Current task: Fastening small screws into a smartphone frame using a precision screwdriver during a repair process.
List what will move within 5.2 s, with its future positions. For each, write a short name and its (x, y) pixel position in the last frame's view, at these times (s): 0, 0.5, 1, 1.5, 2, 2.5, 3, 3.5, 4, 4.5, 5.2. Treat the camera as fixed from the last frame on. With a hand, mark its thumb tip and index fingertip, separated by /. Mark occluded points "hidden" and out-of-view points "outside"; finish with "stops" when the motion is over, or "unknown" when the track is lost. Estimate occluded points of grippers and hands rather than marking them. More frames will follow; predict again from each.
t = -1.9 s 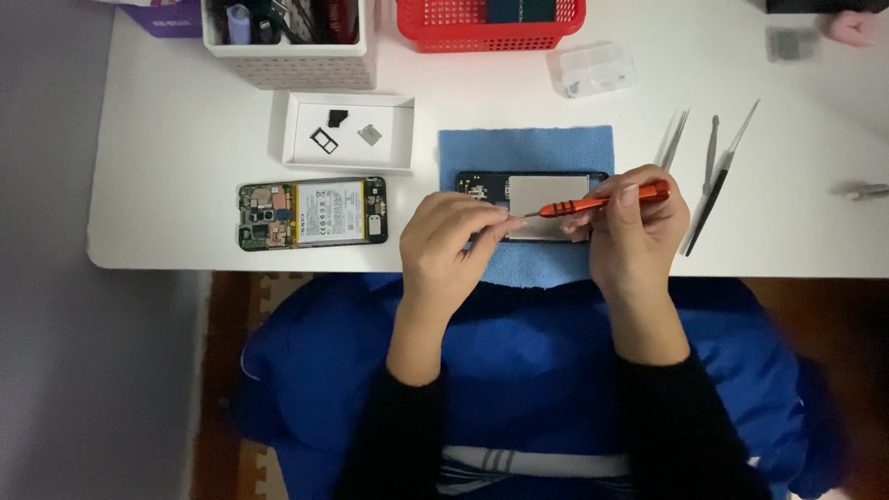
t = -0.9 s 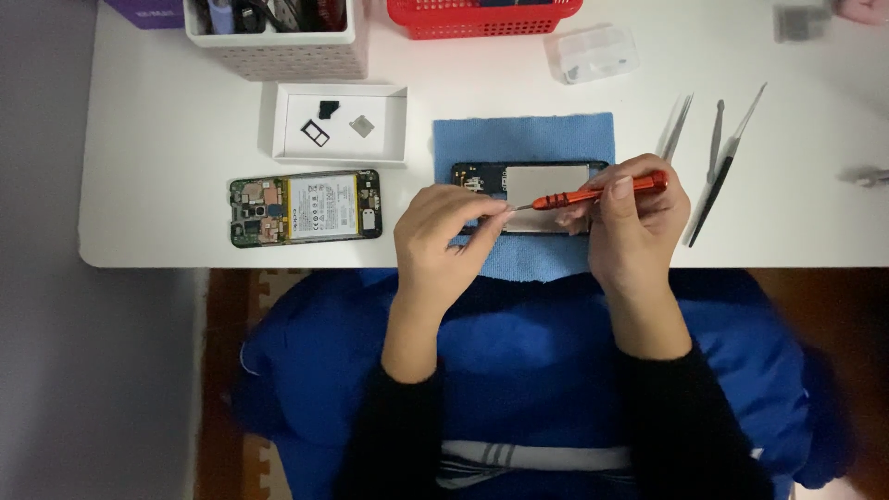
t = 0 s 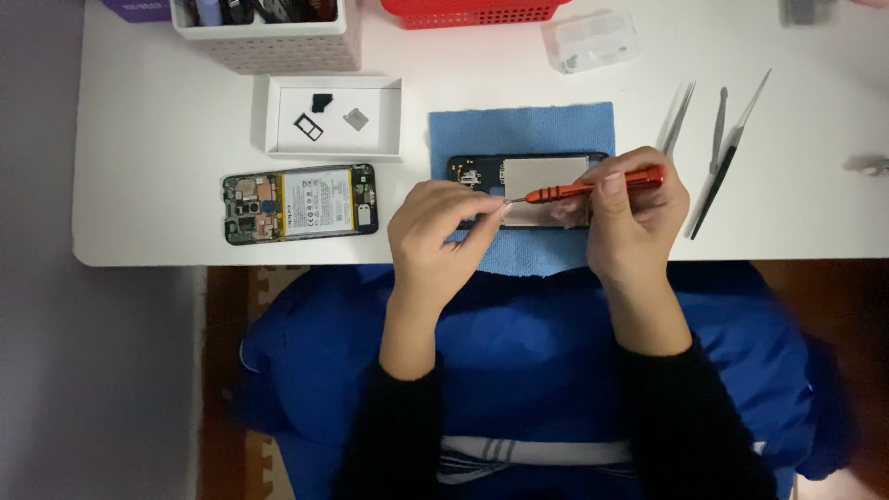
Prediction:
orange precision screwdriver: (588, 187) (589, 189) (594, 184) (568, 149) (560, 136) (553, 141) (549, 142) (537, 129) (498, 144) (502, 142) (508, 139)
left hand: (505, 200)/(502, 200) (506, 203)/(499, 189) (519, 213)/(493, 172) (518, 222)/(479, 159) (513, 210)/(485, 174) stops
right hand: (618, 167)/(606, 174) (619, 167)/(607, 177) (625, 164)/(608, 175) (580, 118)/(584, 137) (575, 103)/(573, 119) (565, 110)/(564, 125) (557, 112)/(561, 124) (508, 137)/(523, 99) (488, 104)/(511, 86) (477, 141)/(504, 113) (509, 150)/(514, 121)

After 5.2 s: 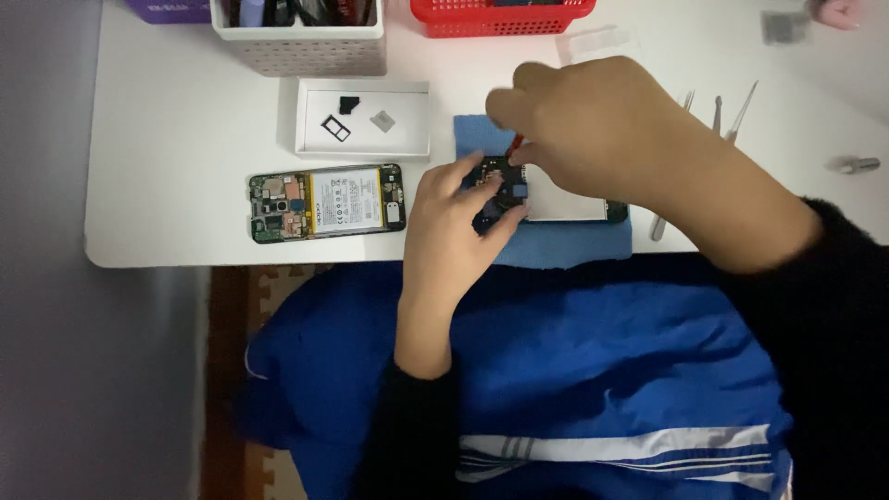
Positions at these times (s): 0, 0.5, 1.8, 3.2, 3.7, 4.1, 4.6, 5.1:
orange precision screwdriver: (518, 140) (522, 147) hidden hidden hidden hidden (682, 99) (665, 98)
right hand: (519, 151)/(524, 123) (528, 155)/(537, 147) (520, 152)/(567, 154) (514, 140)/(544, 142) (520, 149)/(556, 152) (547, 150)/(537, 153) (662, 94)/(664, 91) (673, 100)/(669, 89)

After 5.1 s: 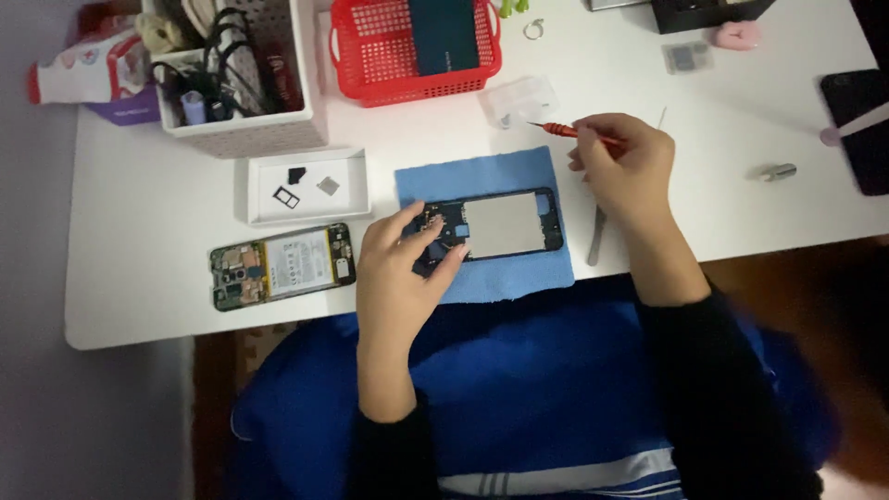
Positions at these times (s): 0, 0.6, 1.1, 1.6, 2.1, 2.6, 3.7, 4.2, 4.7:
orange precision screwdriver: (578, 133) (571, 101) (577, 102) (563, 167) (515, 215) (519, 215) (520, 216) stops
tiny screw: hidden hidden (520, 106) (486, 167) (449, 233) (452, 233) (449, 233) (451, 234) (453, 241)
left hand: (465, 247)/(439, 219) (462, 247)/(442, 219) (462, 247)/(442, 219) (453, 233)/(436, 203) stops
right hand: (585, 134)/(580, 125) (566, 105)/(569, 100) (573, 101)/(576, 102) (554, 164)/(558, 161) (509, 216)/(515, 210) (513, 217)/(519, 211) (515, 215)/(520, 212) (518, 217)/(523, 213) (515, 224)/(524, 221)

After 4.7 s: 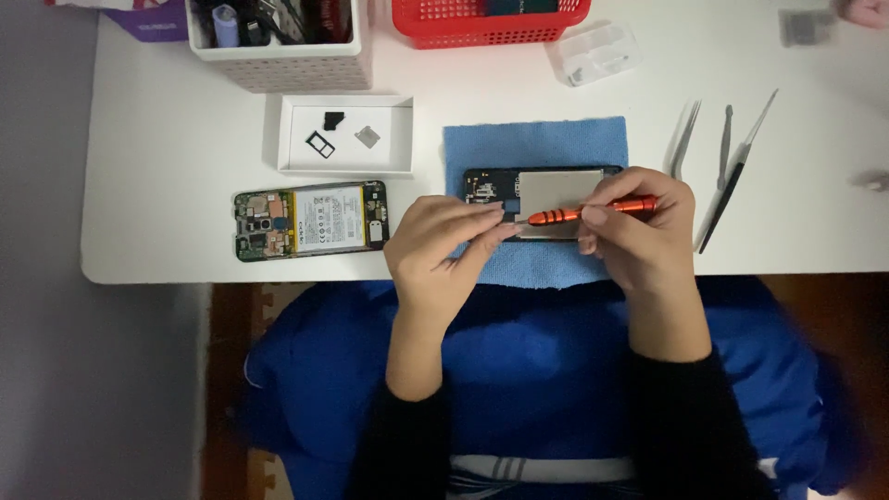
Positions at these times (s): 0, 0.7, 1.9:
left hand: (512, 221)/(502, 213) (512, 226)/(503, 218) (534, 236)/(510, 215)

